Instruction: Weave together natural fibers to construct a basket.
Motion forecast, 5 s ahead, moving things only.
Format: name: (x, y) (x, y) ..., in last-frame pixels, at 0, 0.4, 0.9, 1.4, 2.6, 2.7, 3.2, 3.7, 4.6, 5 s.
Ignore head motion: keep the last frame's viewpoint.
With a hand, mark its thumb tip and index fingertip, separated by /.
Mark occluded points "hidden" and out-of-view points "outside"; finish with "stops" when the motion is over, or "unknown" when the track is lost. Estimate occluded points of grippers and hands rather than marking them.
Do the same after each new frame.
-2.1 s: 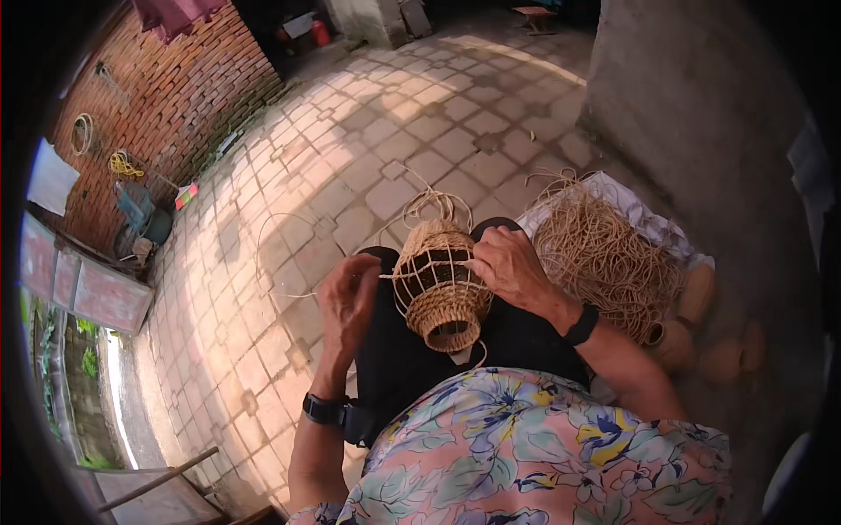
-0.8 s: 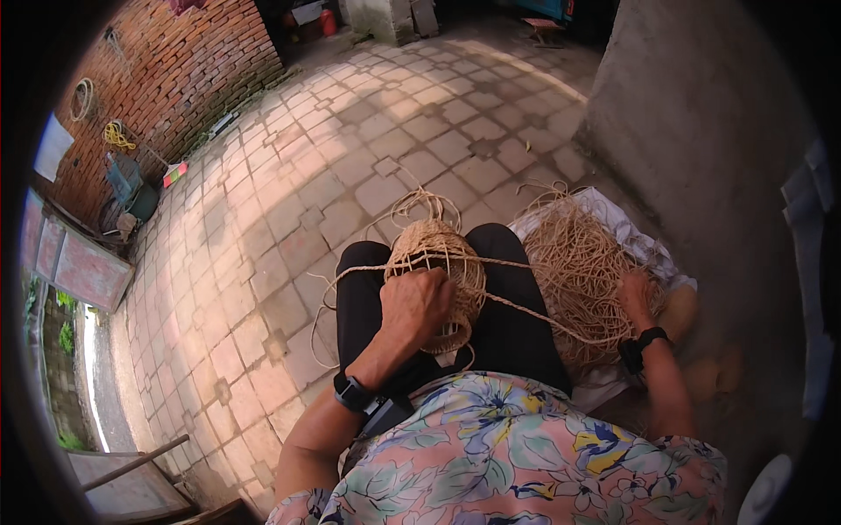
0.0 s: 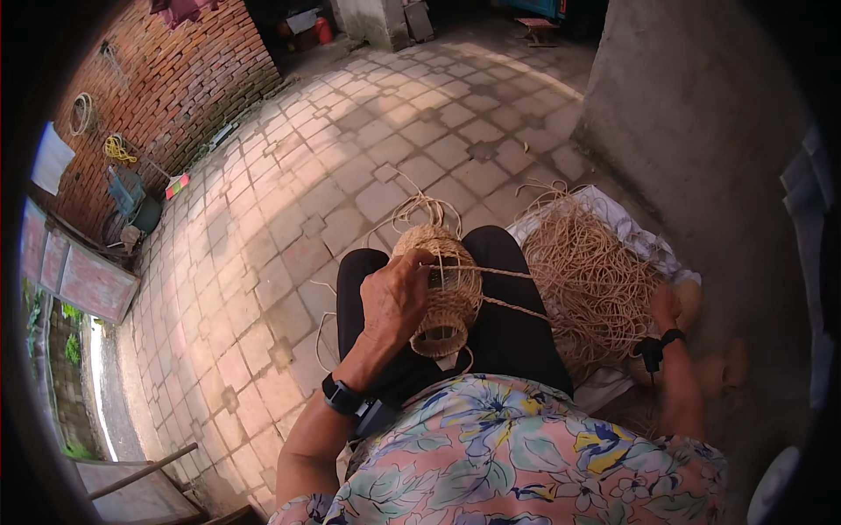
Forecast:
partly woven straw basket: (440, 289) (445, 291) (434, 275) (423, 248) (430, 253) (434, 262) (425, 277) (435, 280) (440, 279) (427, 261)
twisted straw cord: (506, 272) (503, 297) (509, 268) (462, 328) (461, 330) (460, 336) (502, 261) (502, 248) (508, 284) (525, 275)
left hand: (425, 269)/(428, 260) (442, 273)/(446, 268) (391, 273)/(396, 270) (411, 273)/(418, 271) (409, 281)/(412, 277) (399, 287)/(399, 281) (392, 299)/(387, 296) (396, 295)/(395, 291) (422, 269)/(423, 258) (407, 280)/(407, 270)
right hand: (655, 289)/(657, 295) (535, 273)/(532, 285) (605, 248)/(606, 246) (472, 280)/(466, 276) (465, 264)/(474, 271) (466, 263)/(474, 273) (636, 220)/(637, 223) (581, 228)/(585, 243) (599, 263)/(598, 257) (576, 291)/(573, 289)

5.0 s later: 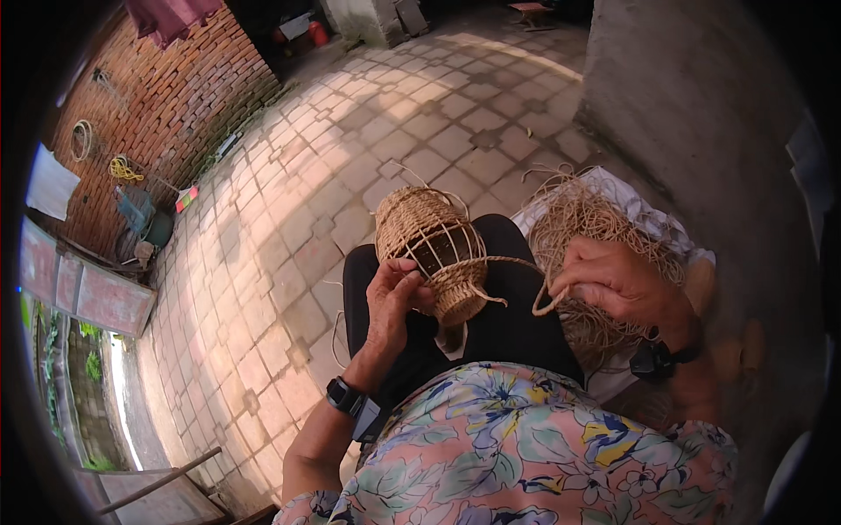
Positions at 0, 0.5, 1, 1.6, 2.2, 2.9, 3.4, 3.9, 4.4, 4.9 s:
partly woven straw basket: (431, 255) (424, 250) (434, 251) (438, 262) (442, 265) (442, 273) (441, 275) (441, 271) (451, 275) (439, 267)
twisted straw cord: (526, 265) (462, 305) (473, 295) (486, 302) (527, 256) (514, 245) (516, 265) (520, 274) (519, 263) (539, 322)
left hand: (412, 274)/(412, 265) (433, 273)/(439, 276) (428, 276)/(437, 280) (411, 286)/(421, 292) (415, 294)/(428, 297) (409, 293)/(421, 302) (407, 293)/(419, 302) (409, 291)/(415, 298) (434, 259)/(436, 246) (416, 285)/(420, 288)
right hand: (579, 279)/(576, 277) (455, 247)/(454, 238) (477, 232)/(481, 232) (466, 254)/(476, 264) (680, 235)/(679, 238) (601, 227)/(606, 248) (634, 247)/(637, 262) (622, 259)/(630, 269) (595, 252)/(597, 260) (587, 322)/(568, 322)

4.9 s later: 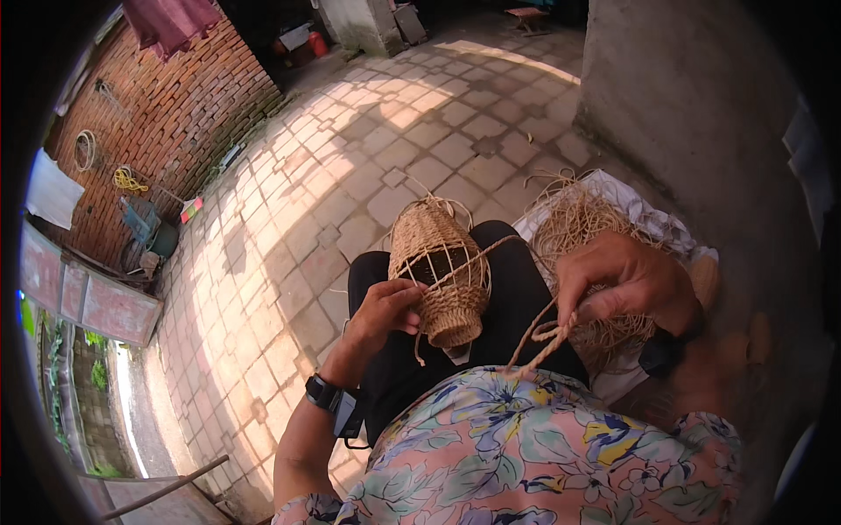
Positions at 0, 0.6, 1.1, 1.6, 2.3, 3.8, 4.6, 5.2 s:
twisted straw cord: (539, 322) (411, 378) (426, 373) (510, 256) (515, 266) (490, 289) (479, 238) (416, 261)
left hand: (419, 291)/(423, 294) (425, 293)/(434, 295) (423, 294)/(429, 302) (402, 303)/(414, 310) (404, 303)/(413, 307) (448, 289)/(450, 280) (427, 301)/(416, 307) (419, 301)/(407, 316)
right hand: (585, 320)/(567, 321) (455, 262)/(450, 250) (479, 276)/(488, 270) (561, 233)/(564, 242) (560, 259)/(559, 272) (508, 278)/(508, 292) (614, 195)/(609, 197) (558, 314)/(558, 306)

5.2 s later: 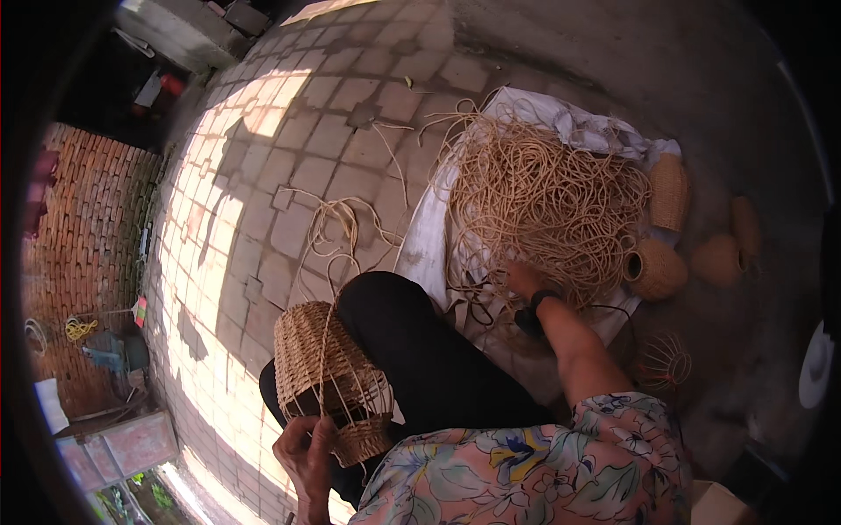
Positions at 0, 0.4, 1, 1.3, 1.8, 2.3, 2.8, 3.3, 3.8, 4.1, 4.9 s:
partly woven straw basket: (331, 378) (347, 387) (340, 410) (340, 410) (340, 410) (340, 410) (340, 410) (340, 410) (340, 410) (340, 410) (357, 382)
twisted straw cord: (328, 308) (367, 163) stops
twisted straw cord: hidden (523, 230) outside (208, 389) (261, 323) (308, 381) (352, 402) (355, 349) (362, 350) (345, 390) (381, 346)
left hand: (326, 418)/(325, 429) (313, 401)/(320, 413) (288, 488)/(232, 384) (163, 430)/(188, 434) (141, 428)/(151, 420) (241, 444)/(258, 425) (227, 424)/(242, 419) (264, 406)/(286, 412) (295, 404)/(309, 408) (341, 393)/(348, 393) (326, 364)/(323, 346)
right hand: (513, 274)/(511, 264) (522, 227)/(529, 231) outside (347, 318)/(349, 294) (599, 136)/(594, 120) (443, 301)/(450, 306) (544, 157)/(545, 130) (501, 251)/(503, 251) (527, 221)/(523, 202) (353, 402)/(354, 385) (408, 350)/(415, 348)

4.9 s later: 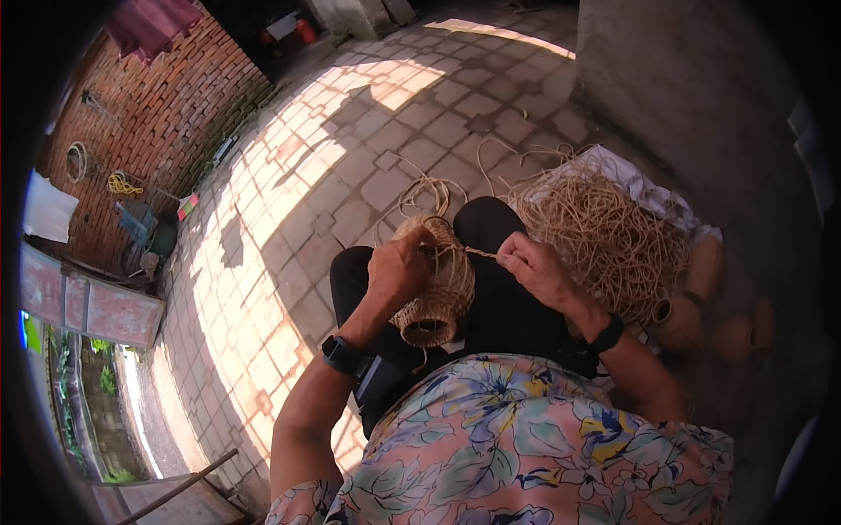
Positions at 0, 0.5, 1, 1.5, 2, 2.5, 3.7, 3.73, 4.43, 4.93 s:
partly woven straw basket: (436, 285) (423, 279) (428, 280) (423, 279) (429, 280) (426, 282) (426, 286) (425, 286) (423, 287) (415, 293)
twisted straw cord: (480, 252) (486, 259) (476, 292) (472, 274) (456, 248) (442, 240) (414, 234) (413, 235) (416, 232) (359, 263)
left hand: (419, 256)/(423, 242) (370, 281)/(372, 275) (453, 285)/(474, 258) (455, 277)/(475, 248) (415, 243)/(424, 209) (422, 247)/(441, 215) (410, 253)/(409, 222) (409, 251)/(409, 221) (413, 252)/(411, 225) (359, 280)/(362, 267)
right hand: (504, 257)/(508, 260) (502, 266)/(507, 268) (487, 295)/(489, 295) (479, 274)/(483, 269) (466, 255)/(468, 258) (449, 251)/(449, 242) (435, 247)/(432, 239) (435, 248)/(431, 240) (434, 243)/(430, 236) (388, 262)/(389, 252)

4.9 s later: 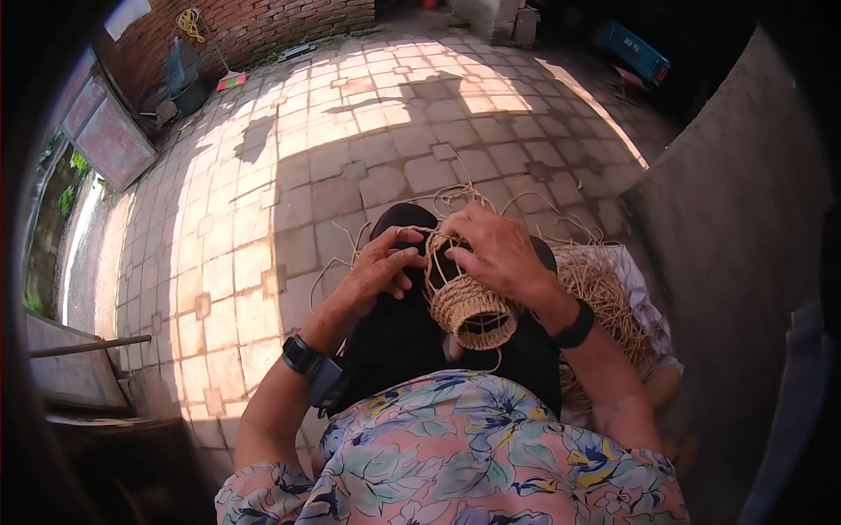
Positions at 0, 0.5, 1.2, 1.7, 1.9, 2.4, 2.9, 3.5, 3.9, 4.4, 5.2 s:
partly woven straw basket: (470, 289) (465, 279) (473, 296) (468, 298) (472, 299) (480, 311) (481, 298) (467, 300) stops
twisted straw cord: (420, 231) (448, 236) (505, 249) (461, 264) (465, 270) (442, 253) (505, 266) (462, 266) (477, 288) (479, 287) (473, 293)
left hand: (415, 247)/(416, 235) (437, 252)/(446, 232) (479, 265)/(501, 241) (451, 266)/(460, 258) (461, 269)/(469, 263) (465, 307)/(459, 298) (474, 277)/(493, 252) (452, 268)/(458, 234) (460, 289)/(476, 259) (451, 275)/(462, 260) (453, 293)/(450, 291)
right hand: (456, 247)/(459, 238) (486, 254)/(476, 239) (525, 274)/(519, 265) (482, 271)/(471, 257) (485, 271)/(483, 263) (462, 265)/(455, 270) (511, 285)/(519, 281) (473, 277)/(471, 269) (494, 292)/(493, 290) (496, 294)/(498, 290) (495, 299)/(490, 292)

